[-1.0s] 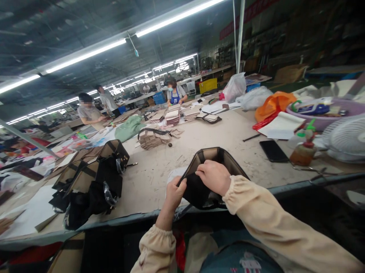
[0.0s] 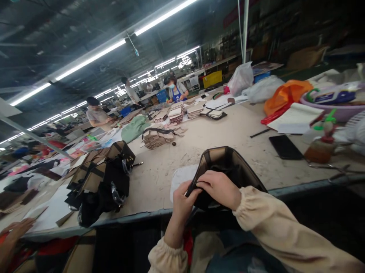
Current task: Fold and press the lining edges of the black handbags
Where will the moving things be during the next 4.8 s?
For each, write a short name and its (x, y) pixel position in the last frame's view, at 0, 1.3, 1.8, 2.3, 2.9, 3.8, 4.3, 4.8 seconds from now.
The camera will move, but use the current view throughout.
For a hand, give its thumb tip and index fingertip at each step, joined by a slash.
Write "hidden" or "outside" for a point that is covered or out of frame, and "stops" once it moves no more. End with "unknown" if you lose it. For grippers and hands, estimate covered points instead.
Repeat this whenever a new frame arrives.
left hand: (199, 188)/(198, 181) (197, 184)/(197, 179) stops
right hand: (198, 183)/(197, 185) (198, 177)/(196, 178) (197, 176)/(196, 177) (196, 178)/(192, 178) (197, 180)/(196, 185) (195, 175)/(196, 178) stops

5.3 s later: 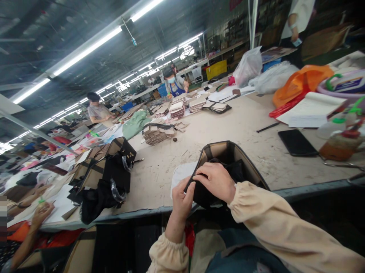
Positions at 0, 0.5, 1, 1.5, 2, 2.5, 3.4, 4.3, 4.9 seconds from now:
left hand: (193, 184)/(196, 177) (192, 181)/(196, 177) (193, 181)/(196, 178) (193, 180)/(196, 180) (193, 181)/(196, 180) (195, 177)/(197, 175) (195, 178)/(197, 177) (196, 177)/(199, 182) (196, 170)/(197, 172)
right hand: (194, 175)/(196, 177) (195, 174)/(196, 176) (200, 168)/(202, 170) (199, 167)/(201, 170) (198, 167)/(201, 169) (201, 165)/(203, 166) (203, 162)/(206, 164) (204, 162)/(200, 158) (201, 161)/(197, 159)

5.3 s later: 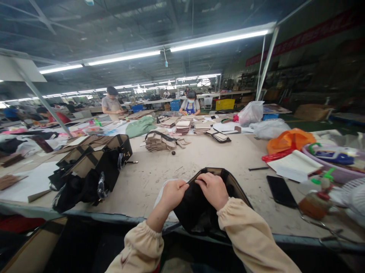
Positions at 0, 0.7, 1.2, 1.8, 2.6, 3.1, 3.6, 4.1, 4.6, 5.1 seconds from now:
left hand: (187, 185)/(187, 193) (188, 186)/(186, 195) (189, 187)/(185, 195) (196, 190)/(191, 197) (195, 184)/(190, 189) (196, 184)/(191, 190) (196, 184)/(192, 190) (202, 185)/(200, 185) (199, 179)/(196, 185) (202, 180)/(197, 186)
right hand: (198, 180)/(198, 182) (198, 179)/(199, 181) (198, 180)/(198, 177) (200, 180)/(199, 180) (205, 177)/(206, 179) (205, 177)/(207, 178) (205, 177)/(203, 171) (203, 175)/(204, 176) (208, 174)/(209, 174) (208, 174)/(210, 176)

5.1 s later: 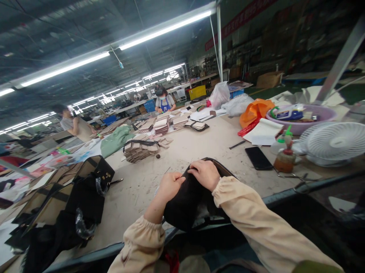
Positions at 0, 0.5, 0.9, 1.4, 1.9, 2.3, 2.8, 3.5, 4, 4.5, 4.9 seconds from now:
black handbag with tan interior: (197, 196) (197, 197) (198, 197) (198, 198) (197, 197) (197, 197) (197, 197) (200, 197) (200, 197) (202, 197) (209, 203)
left hand: (184, 179)/(181, 186) (185, 179)/(180, 186) (187, 182)/(181, 187) (186, 173)/(186, 178) (188, 174)/(187, 180) (189, 174)/(186, 180) (189, 174)/(187, 180) (190, 169)/(189, 176) (191, 169)/(188, 175) (192, 169)/(189, 175) (194, 170)/(191, 175)
right hand: (189, 170)/(192, 171) (190, 170)/(189, 164) (189, 170)/(189, 169) (191, 171)/(189, 164) (194, 167)/(196, 165) (194, 167)/(196, 162) (194, 166)/(194, 164) (195, 167)/(194, 162) (199, 167)/(200, 158) (199, 166)/(200, 156) (226, 185)/(227, 162)

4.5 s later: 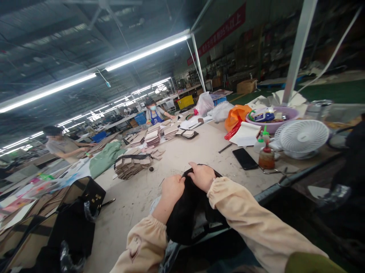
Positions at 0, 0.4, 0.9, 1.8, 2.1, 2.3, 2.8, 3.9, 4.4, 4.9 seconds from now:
black handbag with tan interior: (195, 206) (201, 210) (207, 212) (203, 212) (192, 174) (188, 174) (192, 212) (188, 192) stops
right hand: (190, 174)/(189, 164) (213, 189)/(212, 167) (218, 195)/(219, 170) (238, 224)/(240, 186) unknown

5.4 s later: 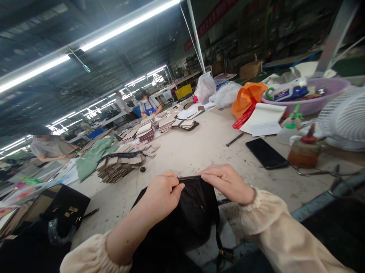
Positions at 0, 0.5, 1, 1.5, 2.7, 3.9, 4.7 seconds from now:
right hand: (202, 177)/(198, 184) (206, 180)/(200, 177) (207, 172)/(205, 174) (207, 179)/(204, 174) (208, 177)/(200, 178) (192, 182)/(190, 182) (192, 179)/(195, 184)

